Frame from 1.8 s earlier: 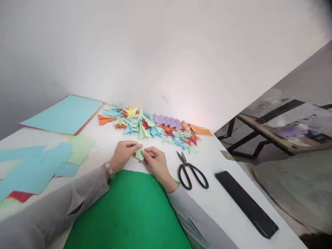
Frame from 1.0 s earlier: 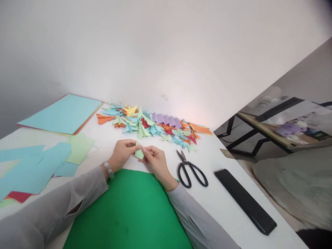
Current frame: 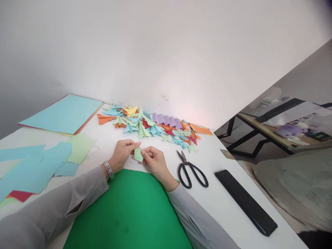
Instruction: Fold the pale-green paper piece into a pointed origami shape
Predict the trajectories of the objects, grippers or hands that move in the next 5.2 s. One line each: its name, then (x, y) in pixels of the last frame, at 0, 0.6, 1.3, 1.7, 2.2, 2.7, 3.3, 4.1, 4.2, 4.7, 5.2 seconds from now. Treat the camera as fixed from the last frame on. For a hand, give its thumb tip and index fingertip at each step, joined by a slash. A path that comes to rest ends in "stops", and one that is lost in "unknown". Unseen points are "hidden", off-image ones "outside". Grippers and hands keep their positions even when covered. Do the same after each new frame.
pale-green folded paper piece: (138, 154) (138, 156) (138, 152) (137, 154) (143, 152) (139, 153) (138, 153) (142, 162) (142, 161) (139, 156) (140, 146)
left hand: (143, 143)/(138, 150) (146, 149)/(137, 150) (142, 142)/(136, 148) (142, 143)/(137, 151) (145, 144)/(142, 149) (147, 150)/(143, 149) (142, 140)/(139, 150) (148, 151)/(141, 156) (148, 151)/(141, 157) (144, 143)/(138, 151) (141, 141)/(136, 141)
right hand: (140, 150)/(141, 154) (141, 149)/(143, 156) (141, 150)/(140, 152) (140, 150)/(141, 154) (145, 146)/(146, 152) (143, 148)/(144, 153) (141, 150)/(143, 154) (140, 153)/(145, 162) stops

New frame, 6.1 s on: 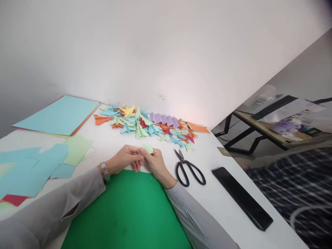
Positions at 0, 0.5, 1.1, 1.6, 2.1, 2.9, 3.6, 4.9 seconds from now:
pale-green folded paper piece: (147, 149) (147, 149) (147, 149) (149, 148) (148, 148) (146, 143) (143, 142) (145, 145)
left hand: (148, 157)/(143, 163) (148, 157)/(139, 162) (145, 147)/(143, 160) (145, 148)/(139, 160) (145, 146)/(142, 158) (145, 147)/(139, 152) (143, 147)/(138, 155) (145, 153)/(141, 149)
right hand: (140, 148)/(146, 161) (143, 145)/(146, 164) (146, 143)/(145, 159) (144, 145)/(143, 159) (144, 144)/(144, 160) (142, 145)/(143, 154) (142, 149)/(144, 151) (144, 151)/(146, 154)

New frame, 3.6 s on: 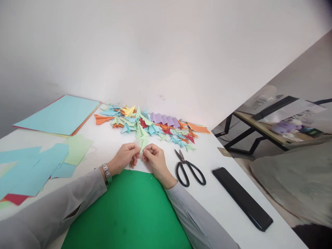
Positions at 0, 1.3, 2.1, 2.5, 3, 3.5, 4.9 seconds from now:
pale-green folded paper piece: (143, 142) (146, 145) (147, 147) (146, 146) (146, 144) (145, 143) (142, 154)
left hand: (143, 147)/(138, 155) (145, 153)/(142, 149) (142, 151)/(144, 153) (144, 148)/(142, 149) stops

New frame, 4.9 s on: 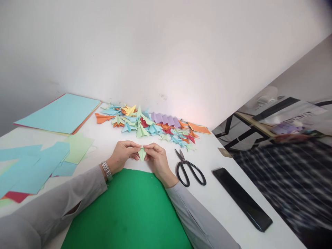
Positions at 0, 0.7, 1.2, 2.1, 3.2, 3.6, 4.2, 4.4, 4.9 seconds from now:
right hand: (145, 150)/(144, 148) (146, 149)/(145, 148) (147, 144)/(145, 146) (145, 143)/(144, 158) (140, 148)/(142, 157) (141, 147)/(144, 157) (144, 145)/(146, 161) (145, 143)/(145, 159) (149, 141)/(145, 153)

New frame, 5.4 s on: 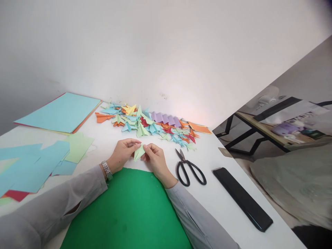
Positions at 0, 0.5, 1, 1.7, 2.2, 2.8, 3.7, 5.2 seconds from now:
pale-green folded paper piece: (139, 151) (142, 152) (142, 155) (141, 149) (142, 148) (143, 148) (142, 145) (141, 152)
left hand: (144, 145)/(142, 144) (145, 148)/(141, 148) (144, 153)/(143, 149) (142, 150)/(140, 145) (143, 153)/(144, 142) (144, 154)/(144, 142) (143, 145)/(139, 146) (142, 146)/(143, 145)
right hand: (143, 144)/(144, 153) (146, 143)/(147, 151) (142, 146)/(146, 149) (147, 148)/(147, 141) (148, 146)/(145, 143) (150, 146)/(146, 142) (146, 145)/(145, 142) (144, 147)/(144, 147)

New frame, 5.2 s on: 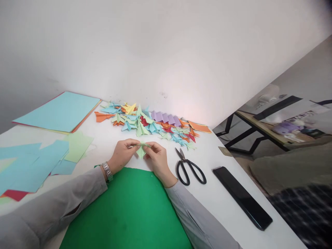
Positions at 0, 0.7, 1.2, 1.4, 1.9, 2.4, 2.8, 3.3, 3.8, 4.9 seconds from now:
right hand: (143, 146)/(144, 146) (143, 148)/(141, 148) (141, 151)/(139, 153) (141, 151)/(139, 152) (144, 148)/(142, 148) (143, 150)/(145, 142) (142, 148)/(141, 146) (142, 147)/(143, 147) (144, 145)/(145, 145) (142, 147)/(143, 147)

